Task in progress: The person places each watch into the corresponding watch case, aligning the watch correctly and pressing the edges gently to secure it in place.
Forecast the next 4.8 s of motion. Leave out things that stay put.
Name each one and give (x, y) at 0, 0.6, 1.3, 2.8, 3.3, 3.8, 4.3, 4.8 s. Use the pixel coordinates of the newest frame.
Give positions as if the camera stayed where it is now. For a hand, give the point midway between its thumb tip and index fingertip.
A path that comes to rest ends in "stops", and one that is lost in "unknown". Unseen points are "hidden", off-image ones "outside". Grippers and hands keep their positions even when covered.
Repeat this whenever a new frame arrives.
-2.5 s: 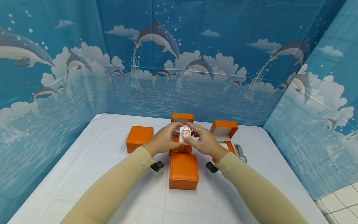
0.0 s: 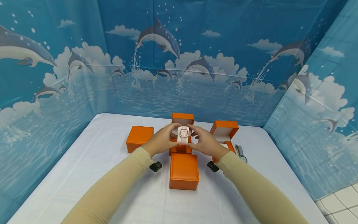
pink watch on white cushion: (183, 134) (182, 136) (181, 139) (181, 142) stops
left hand: (187, 134) (186, 136) (185, 138) (184, 141) stops
right hand: (192, 135) (191, 137) (189, 139) (189, 142) stops

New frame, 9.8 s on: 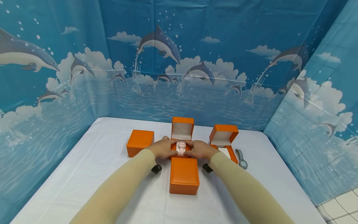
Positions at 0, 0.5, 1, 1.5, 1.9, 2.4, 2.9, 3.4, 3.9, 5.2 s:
left hand: (185, 147) (182, 135) (180, 119) (181, 117) (181, 118) (181, 119) (181, 120) (181, 121) (181, 123) (182, 130)
right hand: (188, 147) (193, 139) (198, 118) (197, 118) (196, 119) (196, 120) (196, 121) (196, 122) (196, 124) (195, 132)

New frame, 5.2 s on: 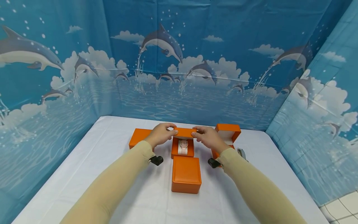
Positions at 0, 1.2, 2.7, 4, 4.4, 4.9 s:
gray-blue watch: (243, 155) (243, 155) (243, 155) (243, 155) (243, 155) (249, 162)
left hand: (184, 129) (183, 139) (184, 144) (231, 139) (232, 144) (231, 151)
right hand: (197, 131) (197, 140) (204, 144) (253, 162) stops

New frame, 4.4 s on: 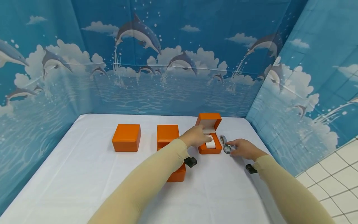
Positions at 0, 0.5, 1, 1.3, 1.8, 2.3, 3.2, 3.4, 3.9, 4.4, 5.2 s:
gray-blue watch: (226, 147) (226, 147) (226, 147) (226, 147) (226, 147) (226, 147) (226, 147) (227, 148) (226, 148) (226, 147) (223, 136)
white watch cushion: (210, 143) (210, 142) (210, 142) (210, 142) (210, 142) (211, 142) (211, 142) (211, 141) (213, 139) (212, 133) (191, 128)
left hand: (213, 132) (212, 139) (212, 143) (213, 144) (213, 144) (213, 144) (214, 144) (214, 143) (217, 140) (216, 132) (195, 127)
right hand: (233, 150) (232, 150) (232, 150) (232, 150) (232, 150) (232, 150) (231, 151) (231, 151) (230, 150) (231, 150) (227, 137)

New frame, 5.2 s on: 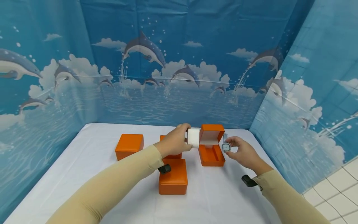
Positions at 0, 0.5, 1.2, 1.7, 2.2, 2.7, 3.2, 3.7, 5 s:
gray-blue watch: (226, 146) (209, 145) (193, 142) (191, 143) (190, 144) (189, 143) stops
white watch cushion: (194, 138) (184, 140) (182, 144) stops
left hand: (198, 137) (188, 140) (186, 143) (187, 145) (186, 145) stops
right hand: (230, 147) (215, 146) (198, 142) (195, 143) (195, 143) (194, 143) stops

